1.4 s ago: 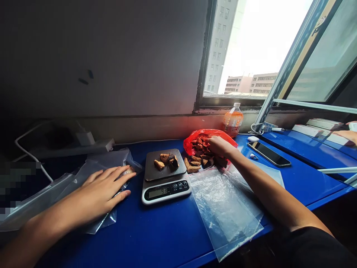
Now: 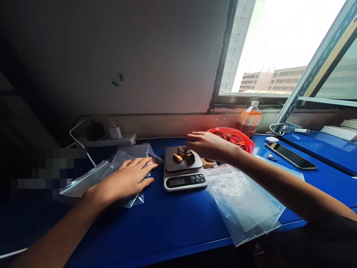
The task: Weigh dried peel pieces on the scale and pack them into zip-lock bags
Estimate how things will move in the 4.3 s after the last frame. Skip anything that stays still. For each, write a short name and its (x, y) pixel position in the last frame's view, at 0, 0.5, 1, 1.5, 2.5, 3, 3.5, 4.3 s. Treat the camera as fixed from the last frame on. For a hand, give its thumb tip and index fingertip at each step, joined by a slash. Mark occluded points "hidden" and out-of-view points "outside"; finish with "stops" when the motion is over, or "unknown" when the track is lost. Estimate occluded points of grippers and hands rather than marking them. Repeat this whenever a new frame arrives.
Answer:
left hand: (152, 177)/(157, 164) (152, 177)/(157, 165) (153, 177)/(158, 164) (153, 177)/(158, 164) (179, 152)/(171, 146) (183, 154)/(180, 148) (180, 152)/(178, 152) (166, 147)/(165, 150)
right hand: (191, 146)/(190, 149) (205, 132)/(201, 135) (228, 139)/(225, 135) (230, 140)/(225, 136) (211, 151)/(206, 154) (207, 154)/(196, 155) (205, 151)/(197, 149) (198, 151)/(196, 145)

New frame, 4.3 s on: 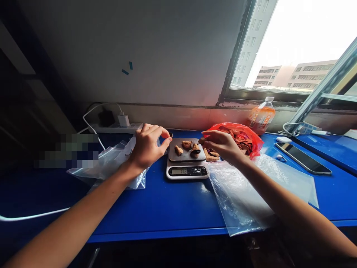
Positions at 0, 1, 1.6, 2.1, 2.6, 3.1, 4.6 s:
dried peel piece: (195, 145) (195, 145) (194, 145) (195, 144) (200, 146) (231, 133) hidden
left hand: (170, 138)/(168, 140) (172, 141)/(171, 143) (173, 142)/(172, 144) (181, 147)/(179, 149) (186, 154)/(187, 153) (186, 155)/(187, 155) (190, 150)/(196, 147)
right hand: (202, 144)/(200, 138) (203, 142)/(201, 140) (196, 145)/(196, 146) (203, 143)/(199, 136) (203, 147)/(201, 149) (233, 135)/(230, 135) (233, 134)/(232, 134)

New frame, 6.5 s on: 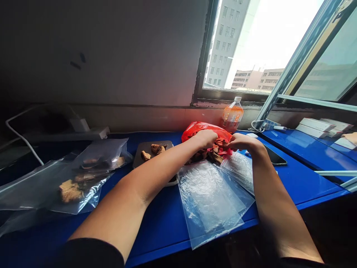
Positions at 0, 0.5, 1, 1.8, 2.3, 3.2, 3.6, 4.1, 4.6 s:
small dried peel piece: hidden hidden (210, 139) (192, 131) (159, 150) (182, 138) (174, 142) (162, 146) hidden
left hand: (216, 147)/(215, 143) (216, 145)/(214, 141) (210, 143)/(209, 138) (192, 135)/(193, 138) (155, 150)/(160, 151) (126, 161)/(129, 178) (132, 167)/(131, 183) (134, 163)/(146, 166) (124, 157)/(127, 167)

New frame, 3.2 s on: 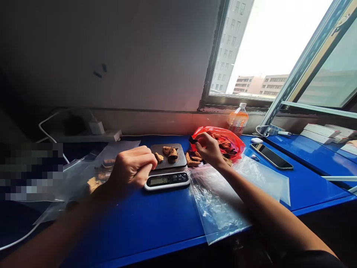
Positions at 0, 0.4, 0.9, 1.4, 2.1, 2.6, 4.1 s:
small dried peel piece: (192, 140) (185, 143) (174, 147) hidden hidden hidden hidden
left hand: (149, 159)/(151, 175) (153, 164)/(152, 179) (152, 162)/(163, 164) (145, 156)/(147, 165) (147, 155)/(155, 157) (149, 155)/(156, 158) (158, 161)/(167, 161)
right hand: (197, 144)/(195, 140) (192, 147)/(187, 147) (181, 147)/(171, 149) (196, 147)/(187, 147) (200, 173)/(202, 171) (200, 172)/(200, 169) (192, 169)/(197, 170)

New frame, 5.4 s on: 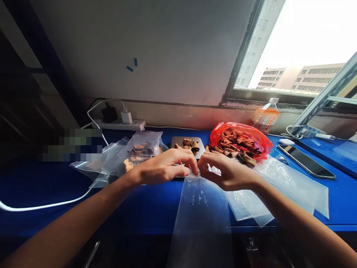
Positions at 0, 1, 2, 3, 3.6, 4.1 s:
clear zip-lock bag: (202, 222) (160, 190) (137, 158) (128, 152) (138, 157) (129, 156)
bunch of dried peel pieces: (189, 146) (189, 146) (181, 148) (163, 121) (160, 127) (146, 141)
left hand: (188, 172)/(195, 178) (179, 149)/(179, 139) (166, 153)/(162, 112) (169, 146)/(154, 103) (172, 144)/(150, 107) (171, 138)/(144, 106)
right hand: (204, 175)/(202, 179) (198, 175)/(199, 179) (175, 150)/(179, 149) (160, 129)/(161, 132) (145, 112)/(158, 121) (150, 124)/(167, 136)

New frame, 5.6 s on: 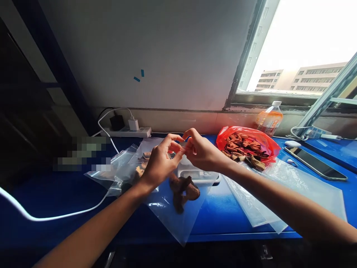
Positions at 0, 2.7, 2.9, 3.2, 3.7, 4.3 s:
clear zip-lock bag: (180, 192) (161, 160) stops
bunch of dried peel pieces: (184, 191) (164, 162) stops
dark dried peel piece: hidden hidden hidden (248, 142) (247, 138) (193, 152)
left hand: (184, 151)/(181, 144) (154, 142)/(162, 152) (155, 140)/(166, 141) (160, 141)/(170, 141) (160, 143)/(171, 144) (163, 144)/(172, 146)
right hand: (186, 154)/(182, 143) (243, 146)/(239, 141) unknown

